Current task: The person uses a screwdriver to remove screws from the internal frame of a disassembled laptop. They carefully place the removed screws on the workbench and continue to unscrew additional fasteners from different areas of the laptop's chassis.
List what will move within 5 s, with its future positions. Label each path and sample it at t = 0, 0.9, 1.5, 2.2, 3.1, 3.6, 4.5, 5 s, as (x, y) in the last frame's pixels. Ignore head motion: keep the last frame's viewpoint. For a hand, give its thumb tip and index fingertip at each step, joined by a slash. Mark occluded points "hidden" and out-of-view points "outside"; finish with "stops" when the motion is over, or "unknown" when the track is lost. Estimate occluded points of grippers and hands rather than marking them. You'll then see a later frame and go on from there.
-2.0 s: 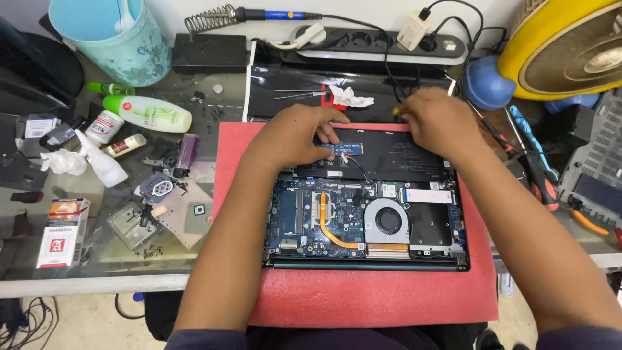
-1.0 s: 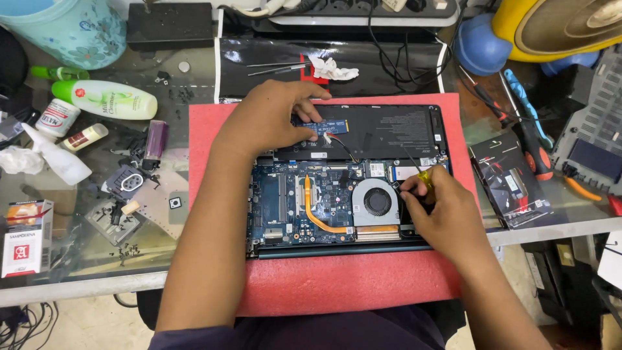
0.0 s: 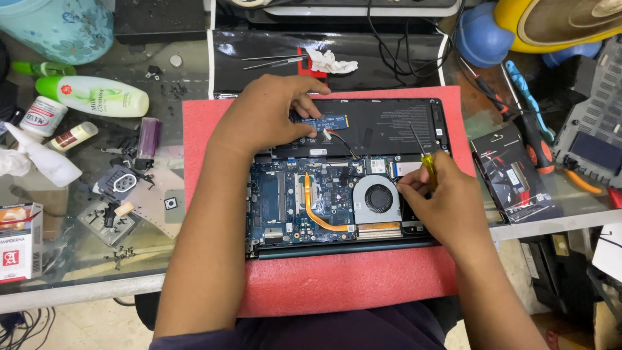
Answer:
small yellow-handled screwdriver: (428, 160) (409, 143) (389, 139) (385, 139) (397, 146) (382, 138) (415, 153) (432, 167)
right hand: (407, 188)/(425, 183) (398, 181)/(413, 168) (398, 175)/(400, 161) (399, 173)/(396, 162) (397, 180)/(400, 167) (397, 175)/(396, 159) (401, 173)/(425, 175) (432, 165)/(438, 181)

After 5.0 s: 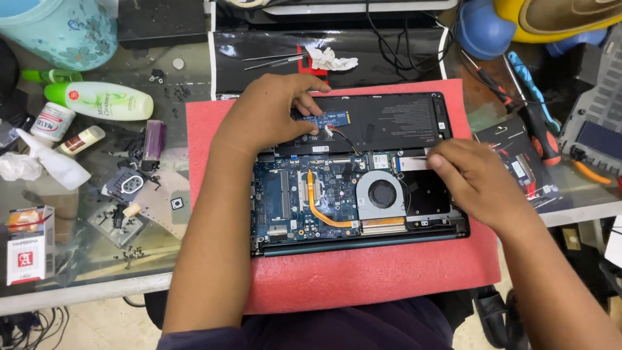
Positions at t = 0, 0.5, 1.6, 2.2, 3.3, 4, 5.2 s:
small yellow-handled screwdriver: (433, 158) (431, 152) (424, 153) (424, 153) (436, 165) (429, 177) (420, 172)
right hand: (433, 156)/(440, 173) (407, 162)/(436, 156) (400, 165)/(426, 157) (390, 173)/(426, 163) (397, 172)/(436, 176) (426, 166)/(390, 159) (420, 177)/(419, 175)

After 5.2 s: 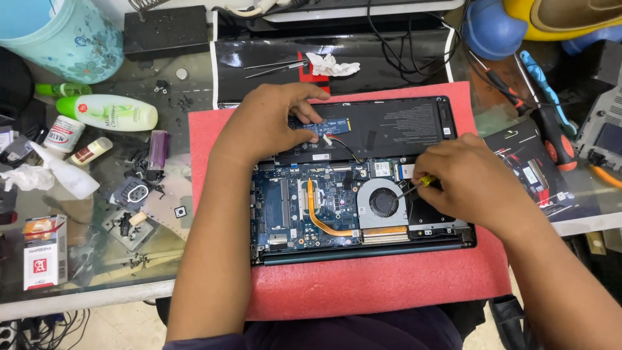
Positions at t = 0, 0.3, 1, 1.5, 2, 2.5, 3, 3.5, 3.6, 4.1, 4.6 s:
small yellow-handled screwdriver: (425, 181) (447, 185) (445, 189) (457, 203) (466, 202) (452, 202) (473, 203) (437, 220) (443, 215) (436, 204) (426, 203)
right hand: (425, 186)/(423, 183) (440, 193)/(437, 191) (446, 189)/(430, 186) (462, 205)/(446, 199) (459, 204)/(451, 198) (459, 205)/(444, 199) (455, 197)/(449, 171) (427, 217)/(415, 184) (429, 211)/(419, 177) (429, 200)/(418, 170) (411, 206)/(404, 184)

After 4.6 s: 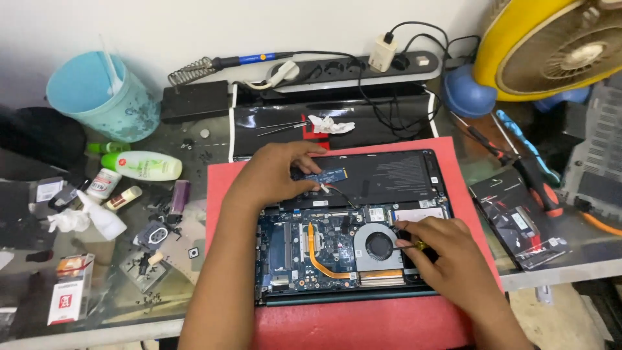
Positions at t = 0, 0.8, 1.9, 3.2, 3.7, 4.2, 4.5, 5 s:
small yellow-handled screwdriver: (418, 244) (429, 241) (457, 224) (405, 187) (403, 185) (432, 205) (420, 210) (417, 208)
left hand: (318, 190)/(326, 152) (316, 184)/(324, 154) (320, 175)/(324, 157) (327, 196)/(325, 156) stops
right hand: (404, 247)/(397, 226) (415, 245)/(411, 237) (462, 228)/(455, 208) (392, 201)/(385, 196) (399, 201)/(385, 194) (430, 210)/(423, 201) (413, 215)/(409, 208) (418, 209)/(411, 204)

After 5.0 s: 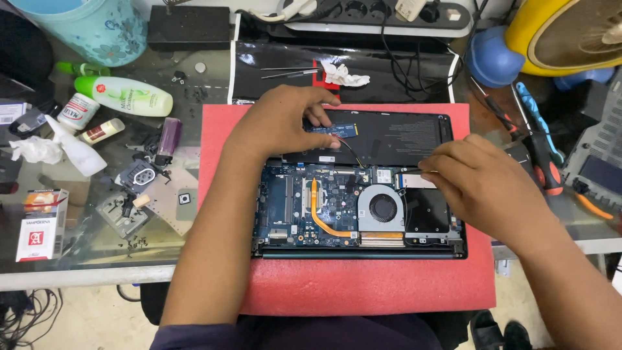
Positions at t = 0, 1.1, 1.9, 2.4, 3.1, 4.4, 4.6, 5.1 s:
small yellow-handled screwdriver: (432, 172) (419, 163) (418, 159) (422, 156) (417, 160) (428, 154) (428, 154) (424, 157)
right hand: (433, 173)/(426, 167) (434, 170)/(414, 167) (410, 168)/(407, 149) (411, 165)/(443, 151) (410, 166)/(430, 152) (420, 160)/(451, 138) (419, 160)/(451, 140) (414, 163)/(446, 143)

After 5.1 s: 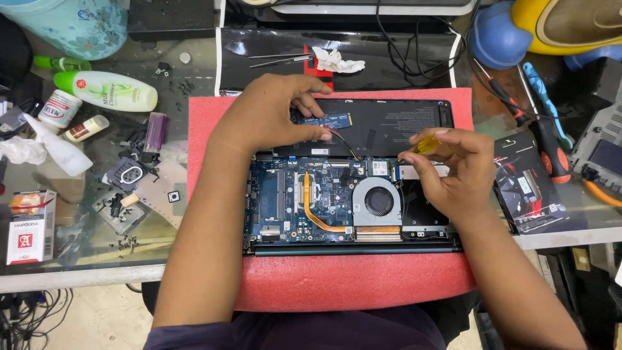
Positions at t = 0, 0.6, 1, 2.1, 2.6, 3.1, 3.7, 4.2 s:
small yellow-handled screwdriver: (420, 148) (412, 152) (411, 155) (410, 156) (409, 156) (407, 157) (408, 154) (406, 161)
left hand: (323, 138)/(329, 97) (324, 140)/(329, 98) (328, 143)/(330, 96) (328, 143)/(330, 95) (328, 142)/(330, 96) (328, 143)/(330, 96) (307, 104)/(323, 89) (289, 99)/(309, 82)
right hand: (410, 154)/(443, 132) (402, 159)/(435, 141) (409, 149)/(442, 156) (412, 144)/(442, 157) (417, 146)/(438, 149) (424, 150)/(429, 148) (440, 155)/(436, 153) (405, 158)/(430, 154)

